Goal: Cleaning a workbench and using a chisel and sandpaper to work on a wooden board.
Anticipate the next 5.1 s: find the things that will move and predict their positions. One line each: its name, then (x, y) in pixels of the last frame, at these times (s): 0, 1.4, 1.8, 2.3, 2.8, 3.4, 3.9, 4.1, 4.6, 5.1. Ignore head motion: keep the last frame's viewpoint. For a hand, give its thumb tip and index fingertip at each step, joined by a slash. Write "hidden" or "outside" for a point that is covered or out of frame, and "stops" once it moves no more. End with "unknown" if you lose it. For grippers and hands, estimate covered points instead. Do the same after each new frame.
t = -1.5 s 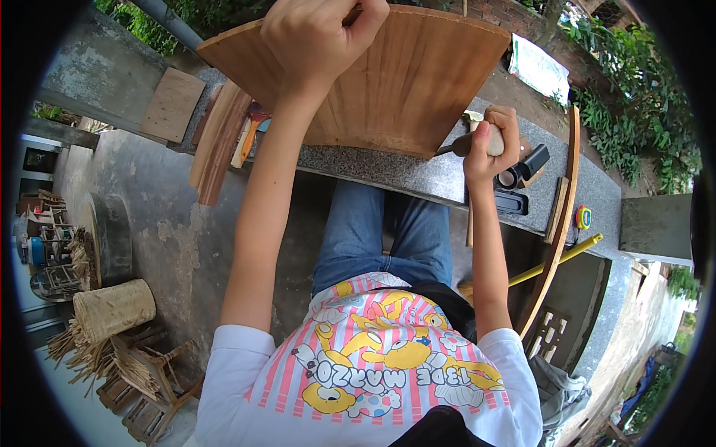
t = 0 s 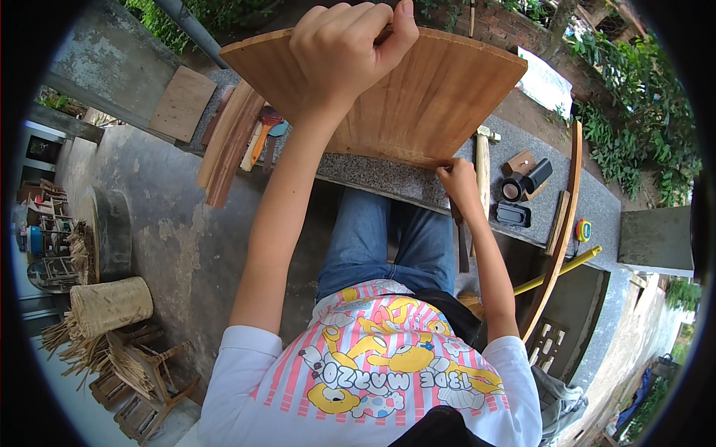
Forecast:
wide wooden board: (380, 103) (379, 103) (382, 104) (383, 108) (383, 110) (381, 110) (383, 110) (381, 110) (372, 130) (358, 212)
wooden-handled chisel: (458, 221) (451, 219) (450, 229) (461, 231) (476, 189) (472, 186) (469, 186) (468, 186) (505, 246) (489, 287)
left hand: outside/(374, 35) (399, 3)/(369, 41) outside/(373, 24) outside/(369, 24) outside/(367, 30) outside/(371, 27) outside/(370, 27) outside/(370, 29) (405, 64)/(352, 82) (336, 274)/(341, 272)
right hand: (442, 168)/(442, 165) (444, 171)/(440, 178) (439, 182)/(438, 186) (452, 185)/(452, 182) (509, 165)/(494, 164) (493, 166)/(482, 167) (487, 165)/(475, 167) (482, 161)/(471, 165) (489, 219)/(514, 177) (466, 273)/(463, 255)

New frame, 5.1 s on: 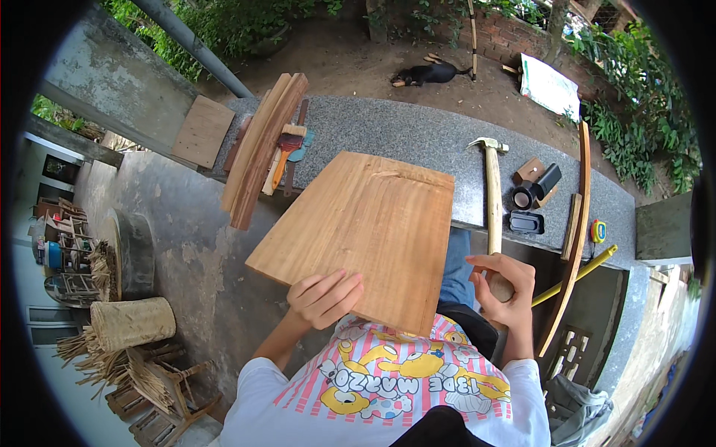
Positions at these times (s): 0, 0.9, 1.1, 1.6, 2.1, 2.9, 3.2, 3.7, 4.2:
wide wooden board: (373, 229) (397, 185) stops
wooden-handled chisel: (499, 291) (514, 261) (488, 193) (475, 204) (463, 199) stops
blue sandpaper piece: (300, 146) (300, 146) (300, 146) (300, 146) (300, 142) (365, 203) (401, 243) (421, 214) (411, 224)
left hand: (354, 288)/(358, 285) (405, 258)/(411, 240) (408, 263)/(411, 243) (398, 255)/(396, 241) (300, 160)/(296, 155) (366, 224)/(360, 221) (400, 269)/(395, 264) (431, 256)/(432, 220) (426, 265)/(424, 229)
right hand: (477, 279)/(473, 263) (556, 242)/(548, 241) (500, 186)/(520, 193) (468, 221)/(486, 218) (461, 234)/(466, 205) (457, 255)/(455, 251) (446, 263)/(451, 270) (451, 253)/(451, 265) (452, 250)/(442, 254)

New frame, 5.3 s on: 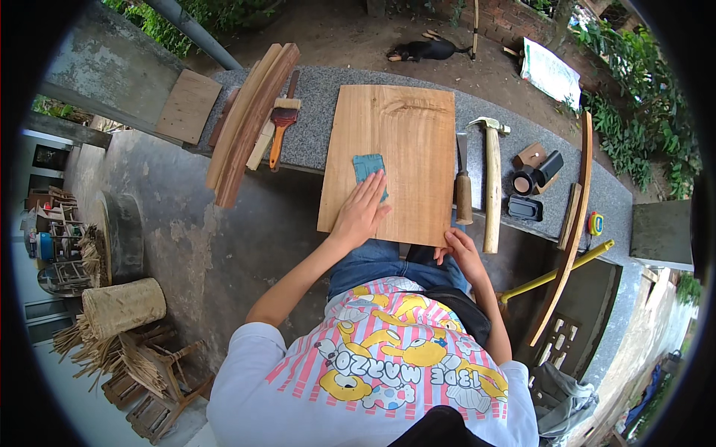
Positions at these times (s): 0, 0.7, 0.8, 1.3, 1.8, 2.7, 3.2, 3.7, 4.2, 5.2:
blue sandpaper piece: (370, 175) (354, 167) (351, 197) (338, 150) (328, 201) (338, 137) (339, 175) (335, 96) (366, 133) hidden
left hand: (387, 208)/(382, 178) (380, 197)/(367, 166) (378, 231)/(365, 197) (366, 179)/(351, 152) (354, 230)/(342, 201) (362, 161)/(349, 135) (362, 204)/(351, 172) (363, 113)/(347, 92) (385, 165)/(376, 132) unknown
right hand: (449, 233)/(437, 237) (450, 232)/(439, 238) (450, 232)/(440, 239) (450, 232)/(439, 238) (451, 233)/(441, 239) (451, 232)/(440, 238) (449, 232)/(438, 238) (447, 231)/(437, 238) (450, 235)/(440, 239) (455, 339)/(466, 312)

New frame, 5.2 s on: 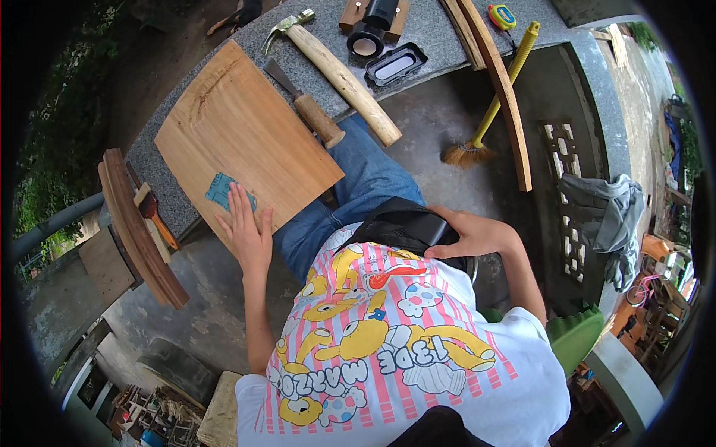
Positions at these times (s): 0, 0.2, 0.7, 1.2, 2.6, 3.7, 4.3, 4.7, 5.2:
blue sandpaper piece: hidden hidden (231, 194) (232, 193) (233, 192) (235, 194) (235, 194) (244, 196) (192, 137)
right hand: (429, 257)/(427, 212) (425, 253)/(422, 207) (393, 242)/(408, 217) (429, 260)/(414, 244) (418, 240)/(416, 231) (418, 231)/(427, 204) (416, 223)/(425, 204) (320, 187)/(297, 171) (315, 198)/(285, 171)

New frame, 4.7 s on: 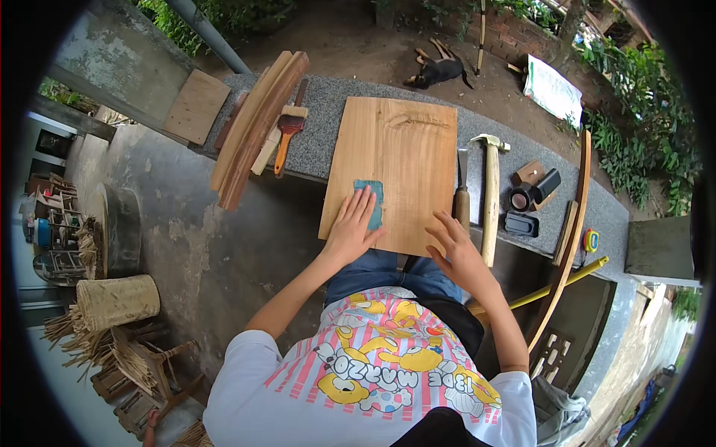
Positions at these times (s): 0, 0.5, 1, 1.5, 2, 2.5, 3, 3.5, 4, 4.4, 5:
blue sandpaper piece: (367, 202) (369, 126) (346, 221) (350, 120) (353, 139) (342, 193) (349, 116) (333, 220) (357, 128) (337, 220) (387, 219)
left hand: (382, 230)/(374, 194) (382, 143)/(371, 120) (358, 243)/(351, 214) (363, 137)/(353, 115) (366, 159)/(357, 133) (358, 222)/(347, 187) (363, 133)/(353, 112) (347, 251)/(336, 223) (361, 148)/(358, 137) (334, 247)/(332, 245) (377, 243)/(378, 237)
right hand: (431, 251)/(430, 228) (408, 252)/(411, 218) stops

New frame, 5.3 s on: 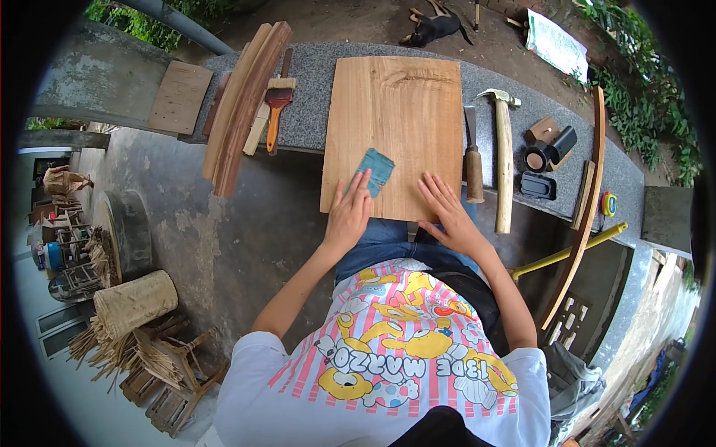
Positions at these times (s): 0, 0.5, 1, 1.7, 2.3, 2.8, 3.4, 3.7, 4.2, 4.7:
blue sandpaper piece: (373, 172) (399, 181) (378, 106) (377, 71) (434, 89) (416, 67) (442, 84) (448, 73) (443, 100) (379, 93)
left hand: (367, 201)/(365, 190) (390, 207)/(391, 202) (373, 133)/(375, 123) (372, 93)/(379, 75) (415, 94)/(421, 77) (408, 85)/(415, 67) (429, 92)/(439, 76) (434, 80)/(443, 66) (432, 114)/(442, 96) (374, 113)/(377, 91)

